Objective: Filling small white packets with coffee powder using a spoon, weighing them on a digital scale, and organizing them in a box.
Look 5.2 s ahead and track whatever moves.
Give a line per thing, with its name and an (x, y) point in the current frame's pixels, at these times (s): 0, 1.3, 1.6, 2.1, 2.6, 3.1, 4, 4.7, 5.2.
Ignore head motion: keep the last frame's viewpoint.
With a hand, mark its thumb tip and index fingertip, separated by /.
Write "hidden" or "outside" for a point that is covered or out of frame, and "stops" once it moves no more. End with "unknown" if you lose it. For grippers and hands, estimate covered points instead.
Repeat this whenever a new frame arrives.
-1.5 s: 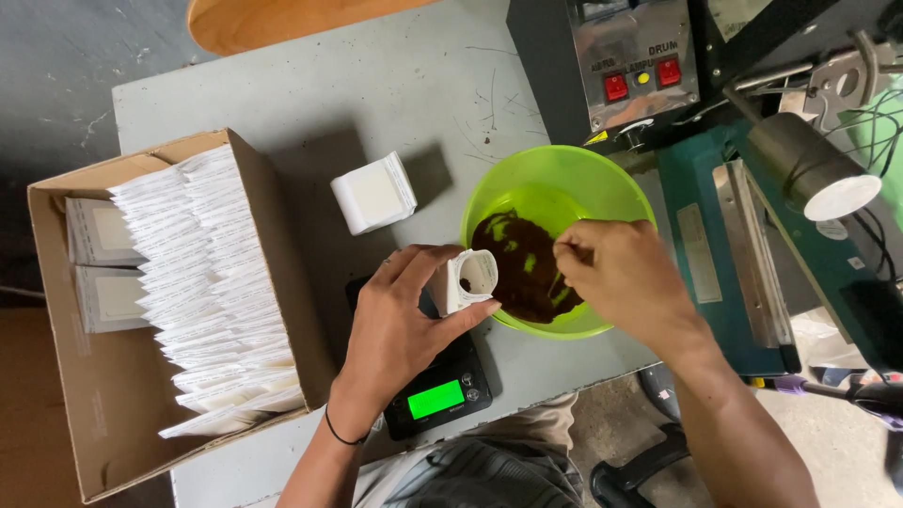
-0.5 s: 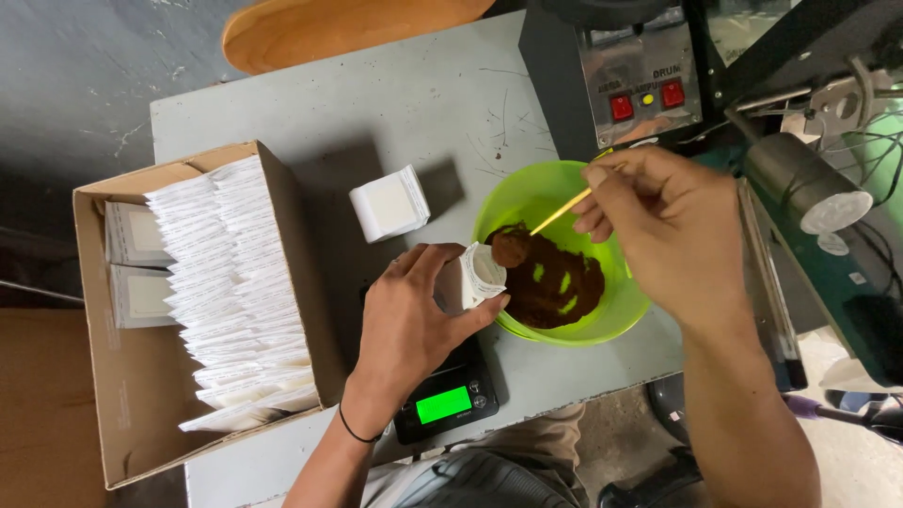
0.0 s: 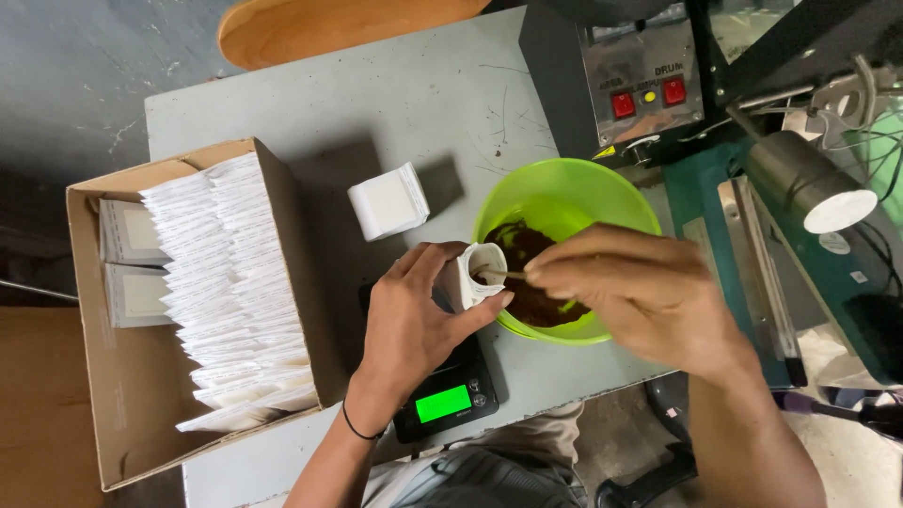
gold long-handled spoon: (514, 275) (549, 220) (466, 288) (531, 237) (524, 252) (518, 266) (543, 246) (488, 301) (515, 270)
white filter packet: (477, 275) (470, 281) (454, 285) (432, 310) (427, 314) (410, 321) (426, 307) (463, 302) (459, 301)
left hand: (507, 298)/(463, 254) (502, 307)/(456, 257) (486, 307)/(443, 263) (459, 330)/(428, 284) (448, 337)/(412, 283) (400, 336)/(381, 299) (424, 332)/(407, 287) (466, 319)/(443, 285) (466, 323)/(444, 282)
right hand: (573, 277)/(541, 276) (590, 174)/(580, 177) (523, 293)/(495, 302) (599, 211)/(591, 206) (557, 237)/(553, 231) (549, 250)/(545, 243) (581, 246)/(574, 237) (512, 323)/(508, 312) (559, 244)/(552, 236)

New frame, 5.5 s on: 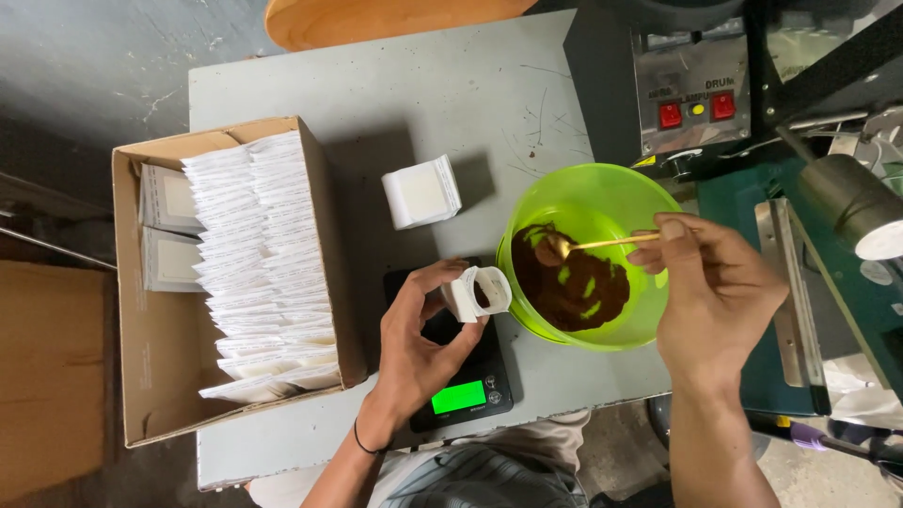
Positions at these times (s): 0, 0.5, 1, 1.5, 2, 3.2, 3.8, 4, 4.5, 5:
gold long-handled spoon: (607, 243) (560, 295) (543, 278) (562, 258) (553, 263) (570, 263) (532, 312) (500, 311) (535, 279) (565, 253)
white filter packet: (478, 294) (483, 299) (481, 302) (452, 303) (441, 311) (455, 304) (480, 304) (484, 301) (476, 300) (445, 301)
left hand: (482, 318)/(462, 276) (488, 323)/(468, 279) (484, 325)/(467, 282) (453, 325)/(439, 286) (404, 319)/(391, 279) (446, 328)/(436, 277) (481, 325)/(461, 287) (482, 322)/(463, 287) (480, 324)/(458, 288) (443, 328)/(428, 287)
right hand: (671, 220)/(655, 224) (612, 310)/(607, 296) (591, 263)/(587, 250) (585, 255)/(576, 252) (585, 255)/(581, 246) (608, 265)/(603, 251) (566, 331)/(562, 320) (518, 327)/(513, 316) (590, 260)/(586, 247) (594, 256)/(593, 241)

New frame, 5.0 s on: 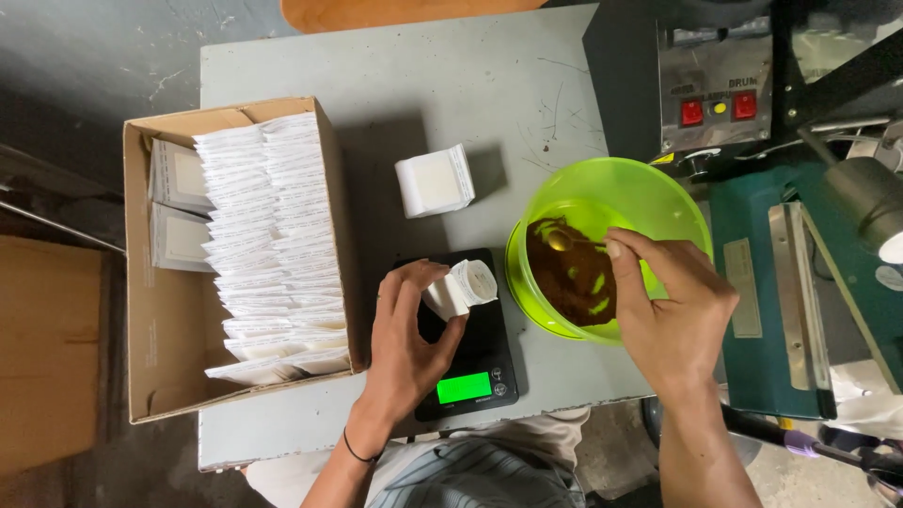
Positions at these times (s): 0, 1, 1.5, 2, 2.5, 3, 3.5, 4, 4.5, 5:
gold long-handled spoon: (587, 244) (560, 260) (562, 259) (596, 269) hidden hidden hidden hidden hidden hidden
white filter packet: (461, 288) (454, 300) (454, 300) (467, 293) (460, 282) (438, 283) (440, 285) (446, 272) (424, 336) (218, 336)
left hand: (457, 315)/(444, 273) (417, 320)/(396, 273) (461, 333)/(423, 267) (464, 318)/(450, 259) (467, 310)/(435, 262) (466, 307)/(408, 253) (453, 302)/(430, 264) (448, 313)/(431, 292) (391, 365)/(376, 327) (184, 347)/(165, 350)
right hand: (616, 249)/(616, 233) (588, 251)/(589, 237) (592, 249)/(589, 239) (621, 268)/(615, 260) (599, 303)/(622, 335) (574, 273)/(568, 260) (436, 278)/(436, 279) (447, 257)/(451, 266) (424, 324)/(426, 317) (201, 326)/(207, 332)

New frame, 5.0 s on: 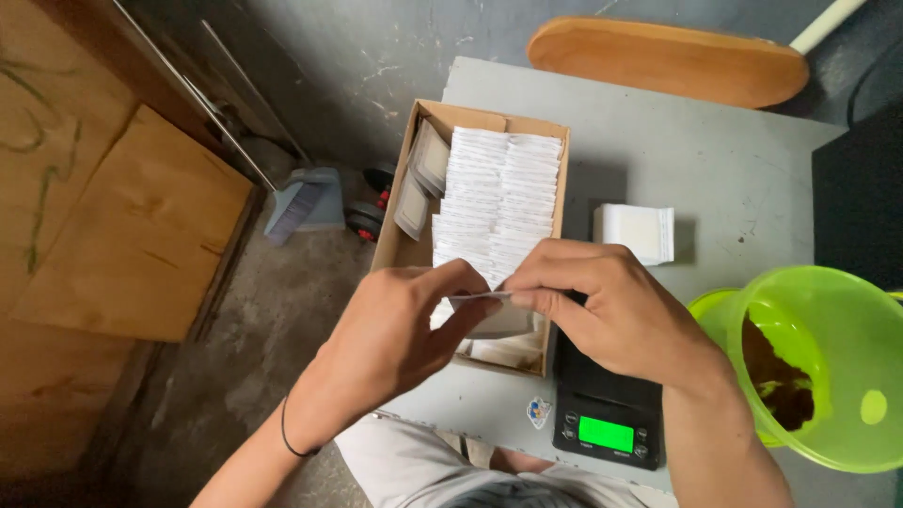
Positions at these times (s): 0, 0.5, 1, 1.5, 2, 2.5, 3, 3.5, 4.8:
white filter packet: (487, 306) (416, 188) (424, 189) (429, 157) stops
white filter packet: (636, 233) (636, 233) (636, 233) (636, 233) (636, 233) (636, 233) (648, 232) (647, 233) (656, 283)
left hand: (492, 306)/(476, 303) (403, 186)/(391, 188) (415, 200)/(407, 197) (411, 203)/(402, 185) (522, 210)/(502, 216) (617, 257)/(622, 224) (616, 265)/(621, 225) (613, 262)/(619, 233) (621, 244)/(631, 234)
right hand: (518, 295)/(509, 301) (421, 160)/(409, 163) (435, 173)/(435, 183) (440, 162)/(430, 165) (569, 197)/(573, 225) (664, 269)/(659, 249) (666, 273)/(657, 247) (667, 269)/(654, 246) (694, 286)/(693, 298)

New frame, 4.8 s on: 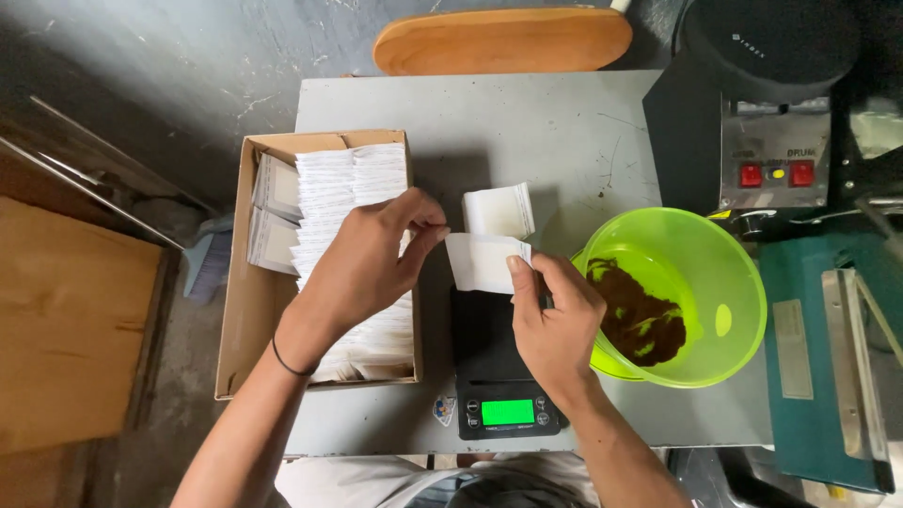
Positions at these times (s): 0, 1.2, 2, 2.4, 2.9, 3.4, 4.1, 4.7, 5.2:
white filter packet: (487, 262) (492, 301) (495, 305) (497, 305) (495, 307) (488, 305) (499, 299) (515, 297) (529, 306)
left hand: (433, 236)/(440, 224) (512, 320)/(513, 317) (522, 329)/(517, 324) (517, 326)/(518, 325) (514, 321)/(516, 332) (518, 327)/(514, 332) (518, 324)/(513, 324) (516, 327)/(504, 335) (513, 356)/(498, 334)
right hand: (512, 258)/(517, 269) (530, 327)/(521, 303) (532, 335)/(520, 311) (531, 338)/(519, 310) (514, 348)/(520, 313) (529, 328)/(528, 315) (528, 329)/(538, 318) (535, 324)/(523, 317) (542, 346)/(542, 328)

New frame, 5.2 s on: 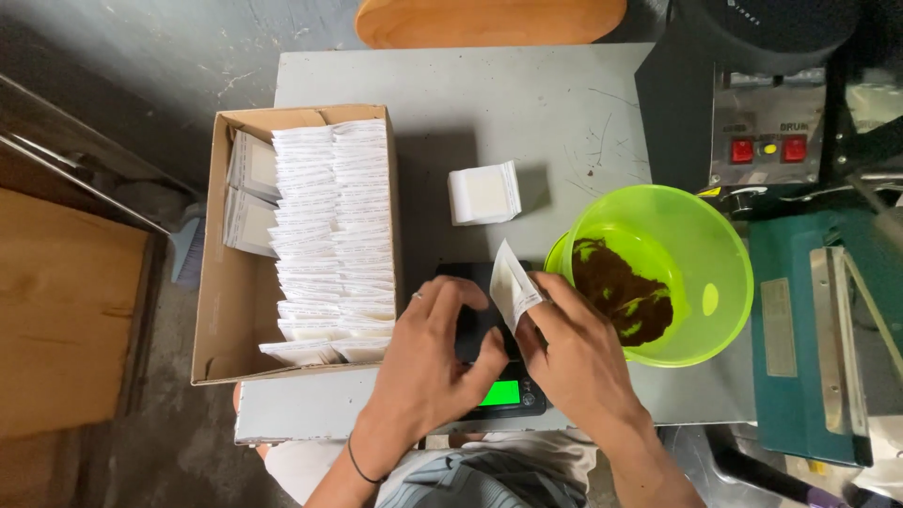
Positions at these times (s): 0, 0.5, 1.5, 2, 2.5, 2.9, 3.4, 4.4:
gold long-handled spoon: hidden hidden (641, 300) (633, 311) (628, 276) (625, 260) (672, 283) (685, 233)
white filter packet: (514, 285) (515, 323) (557, 318) (559, 321) (554, 312) (542, 312) (561, 310) (572, 271)
left hand: (492, 335)/(478, 313) (515, 334)/(524, 283) (560, 343)/(555, 291) (562, 346)/(559, 297) (560, 339)/(552, 288) (547, 339)/(544, 286) (566, 337)/(564, 283) (582, 301)/(561, 246)
right hand: (525, 325)/(525, 307) (496, 360)/(521, 344) (676, 295)/(652, 303) (669, 304)/(662, 322) (636, 264)/(635, 262) (637, 237)/(627, 236) (673, 263)/(669, 266) (733, 207)/(724, 207)

